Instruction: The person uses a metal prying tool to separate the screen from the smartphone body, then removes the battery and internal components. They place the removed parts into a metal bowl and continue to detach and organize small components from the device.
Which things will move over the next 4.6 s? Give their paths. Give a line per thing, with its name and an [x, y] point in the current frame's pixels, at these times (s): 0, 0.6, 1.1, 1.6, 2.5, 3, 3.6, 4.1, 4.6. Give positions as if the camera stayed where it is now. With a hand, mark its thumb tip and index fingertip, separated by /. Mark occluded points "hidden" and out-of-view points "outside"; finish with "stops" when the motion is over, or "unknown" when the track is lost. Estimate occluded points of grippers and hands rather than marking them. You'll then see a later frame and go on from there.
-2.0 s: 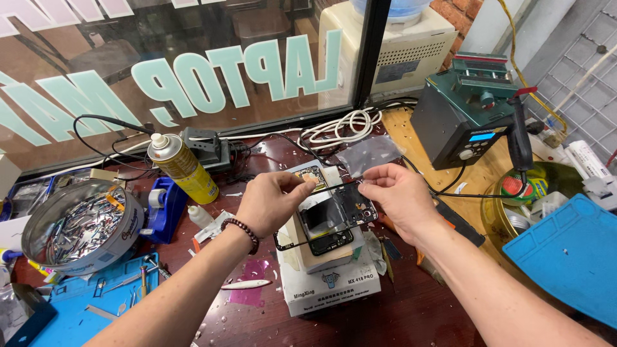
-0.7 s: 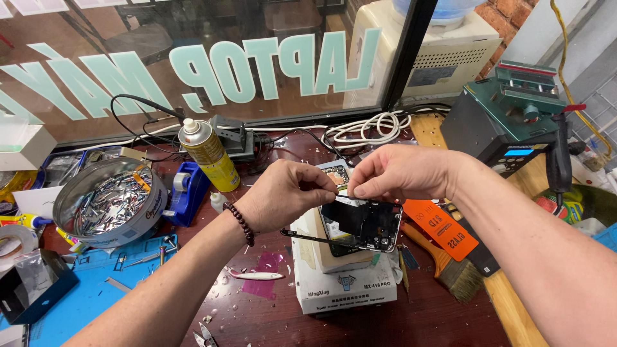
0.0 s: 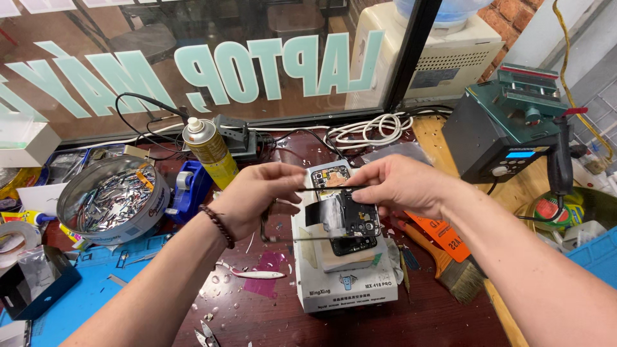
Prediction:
black phone midframe: [321, 214] [317, 193] [305, 201] [331, 203] [327, 198] [327, 200] [329, 198] [330, 198] [336, 199]
left hand: [296, 172]/[301, 176] [264, 153]/[284, 160] [260, 157]/[284, 170] [288, 154]/[315, 168] [288, 153]/[308, 164] [296, 163]/[312, 170] [303, 164]/[304, 168] [307, 162]/[305, 168] [312, 164]/[312, 164]
right hand: [357, 198]/[346, 192] [343, 189]/[339, 191] [333, 180]/[335, 176] [359, 156]/[358, 158] [347, 183]/[347, 185] [348, 197]/[345, 197] [349, 194]/[346, 195] [346, 194]/[344, 194] [347, 198]/[351, 201]

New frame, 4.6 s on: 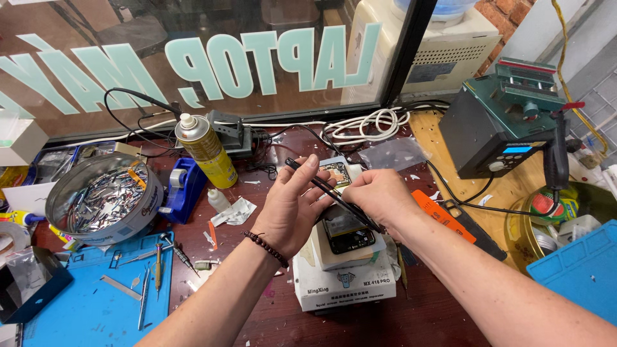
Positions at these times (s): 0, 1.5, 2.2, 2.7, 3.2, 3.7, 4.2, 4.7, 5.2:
black phone midframe: [334, 196] [331, 192] [332, 196] [328, 192] [327, 191] [327, 191] [328, 185] [319, 223] [323, 217]
left hand: [310, 161]/[309, 161] [299, 146]/[316, 160] [307, 148]/[320, 160] [294, 143]/[313, 155] [297, 144]/[315, 152] [294, 142]/[315, 152] [285, 140]/[312, 148] [328, 198]/[328, 184] [323, 198]/[322, 194]
right hand: [345, 195]/[349, 198] [343, 195]/[338, 196] [341, 196]/[345, 196] [340, 194]/[333, 191] [342, 188]/[337, 189] [342, 187]/[338, 184] [346, 187]/[339, 181] [345, 201]/[337, 191] [340, 193]/[329, 180]

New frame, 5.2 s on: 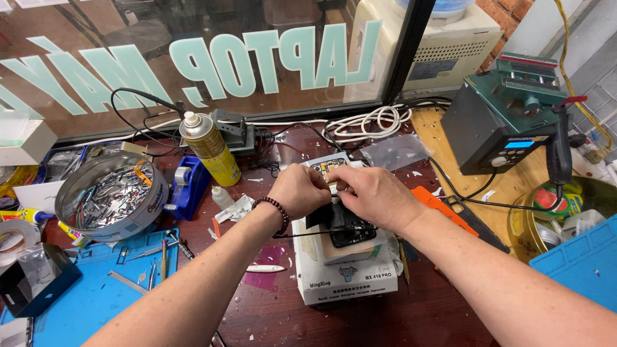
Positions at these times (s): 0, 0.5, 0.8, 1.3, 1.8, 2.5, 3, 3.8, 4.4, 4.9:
left hand: [326, 196]/[324, 192] [330, 197]/[323, 194] [331, 198]/[322, 198] [330, 200]/[323, 199] [329, 198]/[323, 200] [325, 203]/[325, 202] [328, 200]/[326, 198] [329, 181]/[322, 189] [327, 187]/[323, 190] [323, 199]/[325, 195]
right hand: [342, 190]/[331, 176] [343, 191]/[332, 178] [348, 193]/[337, 177] [345, 196]/[332, 181] [343, 191]/[333, 177] [341, 194]/[343, 194] [343, 189]/[347, 188] [338, 188]/[334, 178] [339, 186]/[340, 186] [345, 184]/[348, 183]

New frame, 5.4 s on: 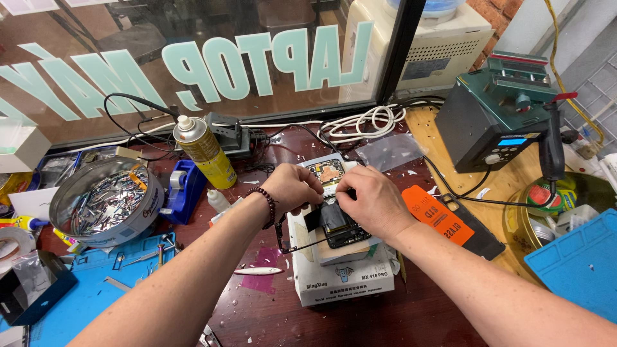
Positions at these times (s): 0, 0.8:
left hand: [320, 201]/[318, 197] [333, 193]/[321, 193]

